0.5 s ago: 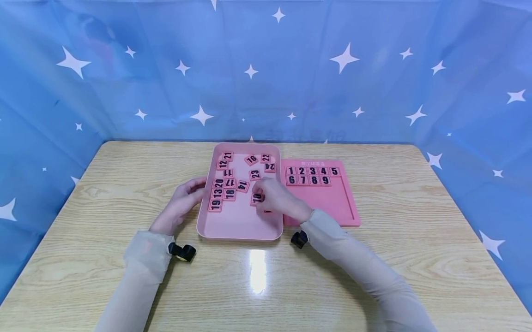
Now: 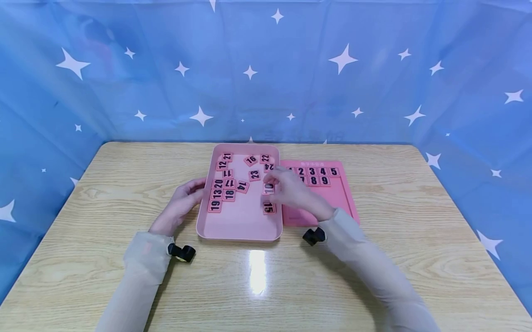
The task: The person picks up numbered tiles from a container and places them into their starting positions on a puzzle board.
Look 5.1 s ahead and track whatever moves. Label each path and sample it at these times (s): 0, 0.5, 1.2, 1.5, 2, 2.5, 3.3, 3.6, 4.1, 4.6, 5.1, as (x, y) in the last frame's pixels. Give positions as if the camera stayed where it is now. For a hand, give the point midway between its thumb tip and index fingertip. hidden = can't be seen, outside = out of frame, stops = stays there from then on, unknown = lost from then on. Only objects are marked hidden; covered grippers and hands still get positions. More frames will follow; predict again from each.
pink number 10 tile: (269, 188) (306, 184) (337, 195) (338, 196) (340, 194) (340, 194) (338, 190) (338, 190) (339, 190) (337, 184) (337, 180)
right hand: (271, 192) (312, 187) (341, 196) (343, 197) (341, 195) (346, 196) (342, 193) (342, 193) (345, 194) (349, 190) (350, 189)

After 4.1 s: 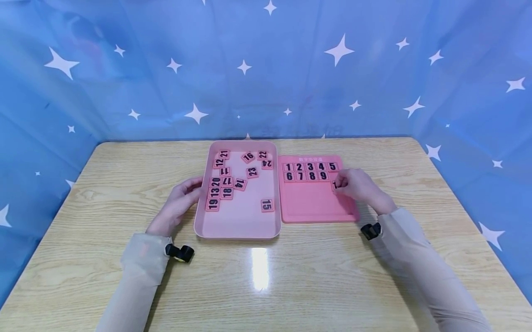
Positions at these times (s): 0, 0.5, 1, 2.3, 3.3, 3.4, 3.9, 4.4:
pink number 11 tile: (224, 171) (224, 171) (224, 171) (224, 171) (225, 171) (225, 171) (225, 171) (235, 158)
right hand: (344, 190) (348, 185) (349, 184) (240, 162) (230, 171) (230, 171) (231, 172) (242, 160)

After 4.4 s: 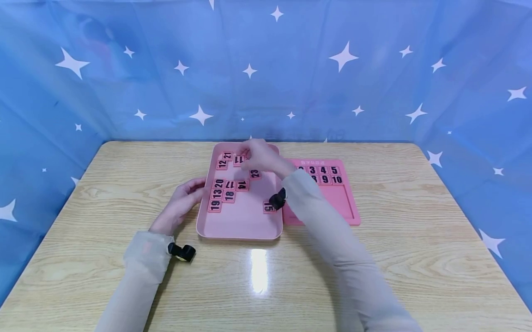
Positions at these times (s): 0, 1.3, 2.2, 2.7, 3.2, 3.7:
pink number 11 tile: (239, 160) (299, 193) (297, 196) (296, 195) (293, 189) (293, 189)
right hand: (246, 162) (307, 195) (306, 196) (309, 200) (305, 198) (299, 181)

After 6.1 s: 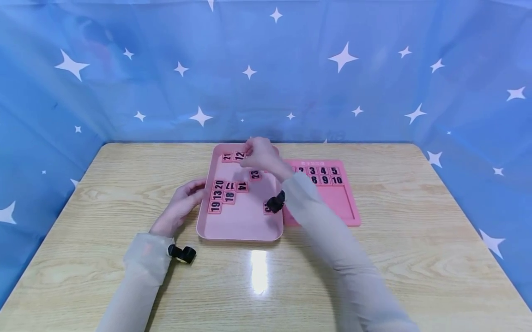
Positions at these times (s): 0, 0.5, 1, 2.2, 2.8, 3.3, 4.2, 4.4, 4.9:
pink number 12 tile: (239, 156) (281, 167) (306, 186) stops
right hand: (251, 161) (288, 171) (314, 191) (316, 197) (316, 196) (267, 179) (224, 196) (226, 196) (229, 197)

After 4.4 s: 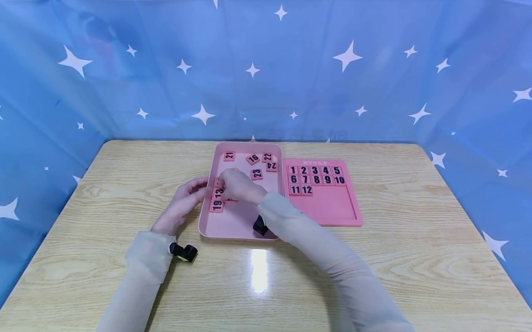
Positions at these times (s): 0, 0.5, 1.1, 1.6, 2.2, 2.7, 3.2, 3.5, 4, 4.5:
pink number 13 tile: (219, 194) (219, 193) (246, 176) (304, 182) (325, 192) (319, 189) stops
right hand: (228, 195) (231, 196) (254, 182) (312, 189) (336, 198) (329, 196) (326, 190) (291, 176) (255, 177) (250, 177)

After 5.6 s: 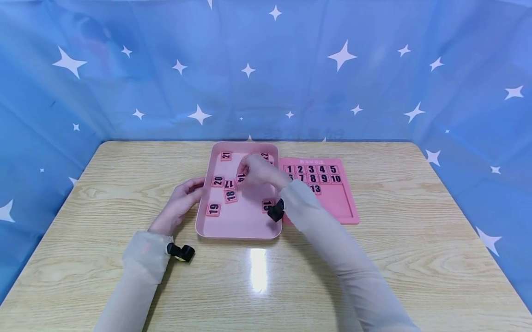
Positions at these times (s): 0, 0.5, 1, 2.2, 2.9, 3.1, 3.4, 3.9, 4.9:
pink number 14 tile: (241, 178) (268, 170) (313, 187) (328, 196) (327, 188) stops
right hand: (247, 181) (271, 172) (319, 189) (339, 201) (339, 192) (338, 192) (339, 192) (339, 192) (331, 189)

